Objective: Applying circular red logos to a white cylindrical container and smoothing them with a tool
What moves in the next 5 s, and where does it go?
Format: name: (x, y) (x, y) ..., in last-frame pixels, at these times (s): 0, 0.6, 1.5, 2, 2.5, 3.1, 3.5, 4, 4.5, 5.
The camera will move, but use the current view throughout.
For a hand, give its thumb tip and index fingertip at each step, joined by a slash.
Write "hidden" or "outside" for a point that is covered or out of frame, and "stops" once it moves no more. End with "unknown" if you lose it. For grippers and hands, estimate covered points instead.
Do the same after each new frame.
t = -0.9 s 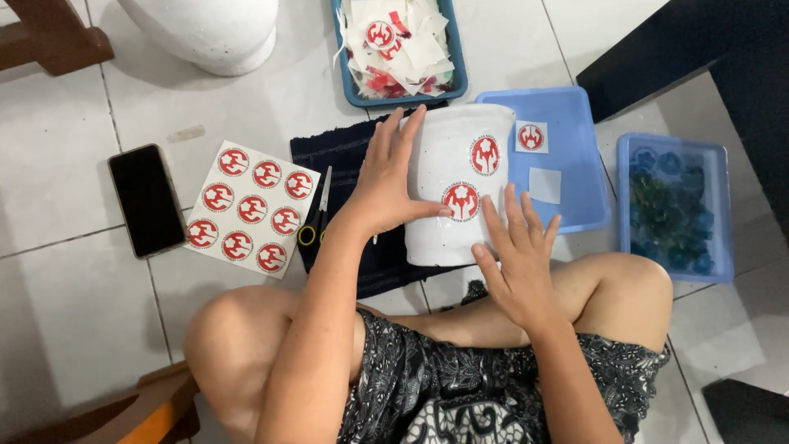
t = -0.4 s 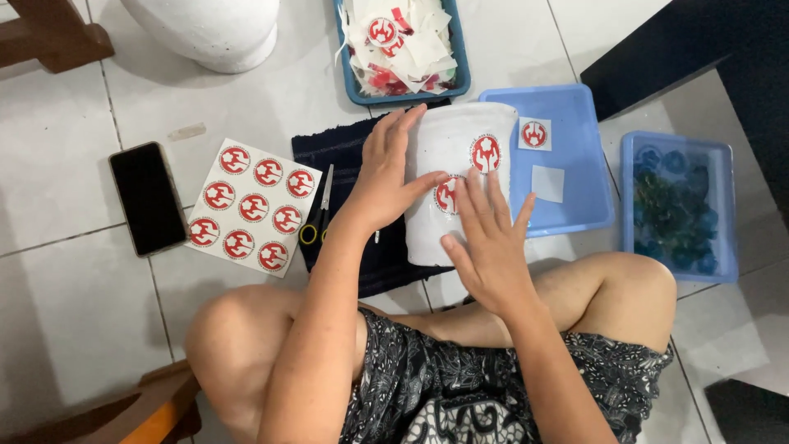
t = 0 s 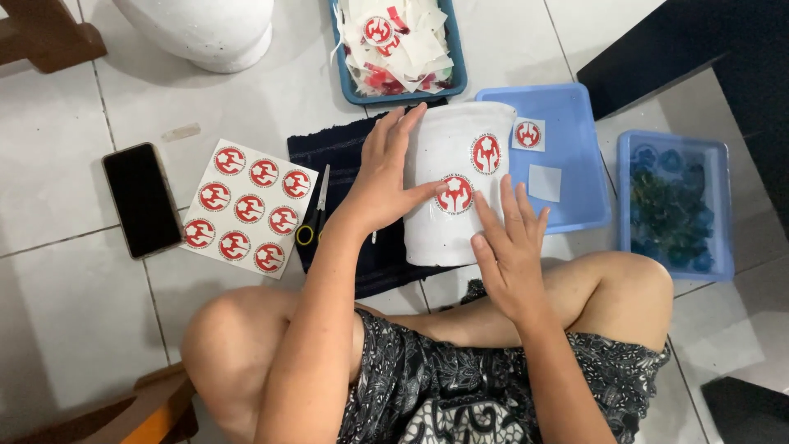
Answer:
white cylindrical container: (456, 184) (460, 184) (459, 184) (440, 186) (444, 185) (447, 187) (450, 186) (455, 189) stops
blue craft knife: (375, 232) (375, 232) (375, 232) (375, 232) (375, 232) (375, 232) (375, 232) (376, 243) (377, 254) (638, 270)
left hand: (447, 187)/(423, 105) (452, 205)/(424, 104) (444, 160)/(425, 105) (413, 185)/(382, 121) (431, 185)/(389, 121) (440, 193)/(397, 118) (438, 175)/(403, 115) (411, 129)/(417, 112) (411, 138)/(415, 112) (459, 190)/(406, 111)
right hand: (475, 237)/(474, 195) (473, 239)/(470, 198) (481, 235)/(490, 189) (440, 214)/(494, 171) (456, 204)/(499, 172) (453, 186)/(507, 160) (477, 196)/(517, 169) (366, 253)/(361, 228) (361, 307)/(376, 285) (682, 271)/(647, 219)

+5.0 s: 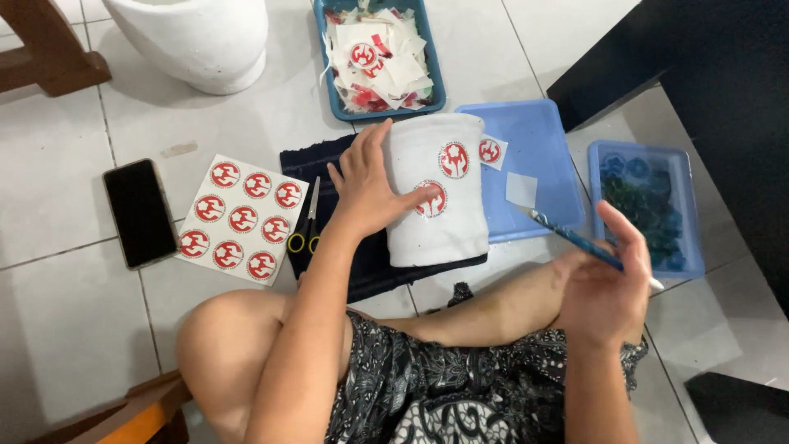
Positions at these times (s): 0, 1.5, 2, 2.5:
blue craft knife: (589, 247) (500, 196) (501, 201) (495, 222)
right hand: (631, 249)/(601, 208) (476, 184)/(485, 189) (477, 193)/(485, 197) (476, 216)/(490, 222)

